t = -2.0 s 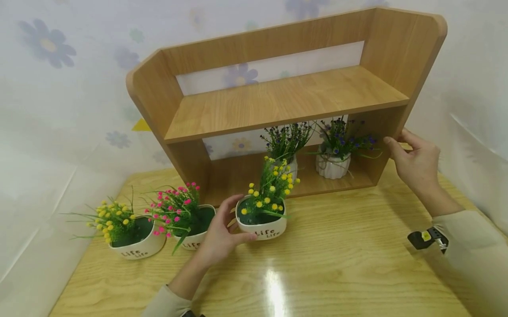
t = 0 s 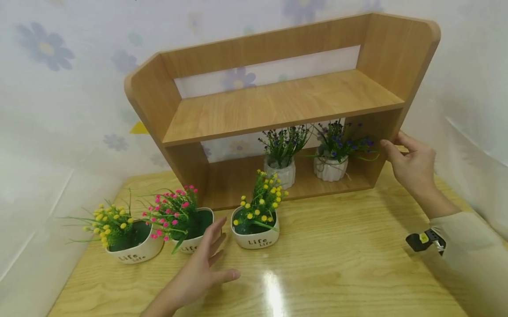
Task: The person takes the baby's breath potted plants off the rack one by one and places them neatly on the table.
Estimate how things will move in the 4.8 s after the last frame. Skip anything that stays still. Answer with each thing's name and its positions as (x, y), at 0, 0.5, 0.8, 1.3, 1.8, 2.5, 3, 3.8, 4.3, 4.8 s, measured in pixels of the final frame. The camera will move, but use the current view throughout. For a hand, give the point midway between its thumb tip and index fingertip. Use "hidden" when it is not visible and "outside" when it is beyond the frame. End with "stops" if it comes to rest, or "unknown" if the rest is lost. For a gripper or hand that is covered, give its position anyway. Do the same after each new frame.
left hand: (235, 242) (207, 231) (159, 166) (140, 108) (159, 115) (161, 117) stops
right hand: (386, 138) (385, 139) (385, 140) (385, 139) (386, 139) (393, 135) (390, 149) (319, 180) (302, 171) (295, 165)

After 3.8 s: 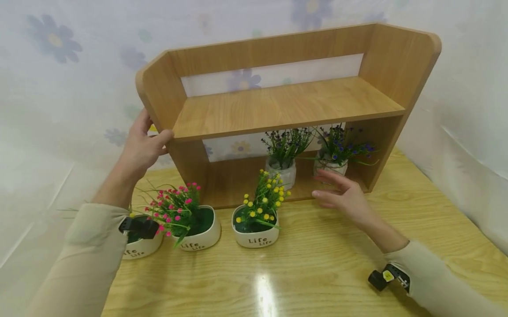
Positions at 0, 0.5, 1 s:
right hand: (320, 182) (303, 173) (296, 167)

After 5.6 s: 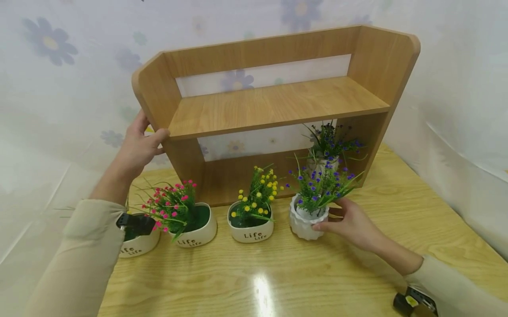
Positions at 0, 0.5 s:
right hand: (321, 208) (311, 205)

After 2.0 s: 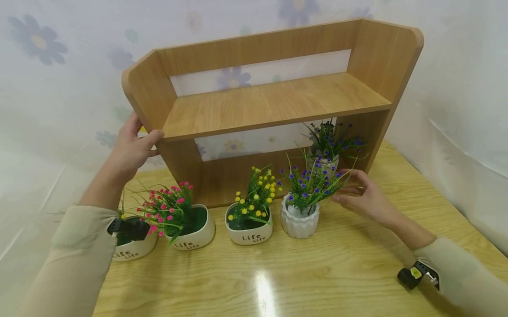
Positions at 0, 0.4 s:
right hand: (340, 185) (347, 175)

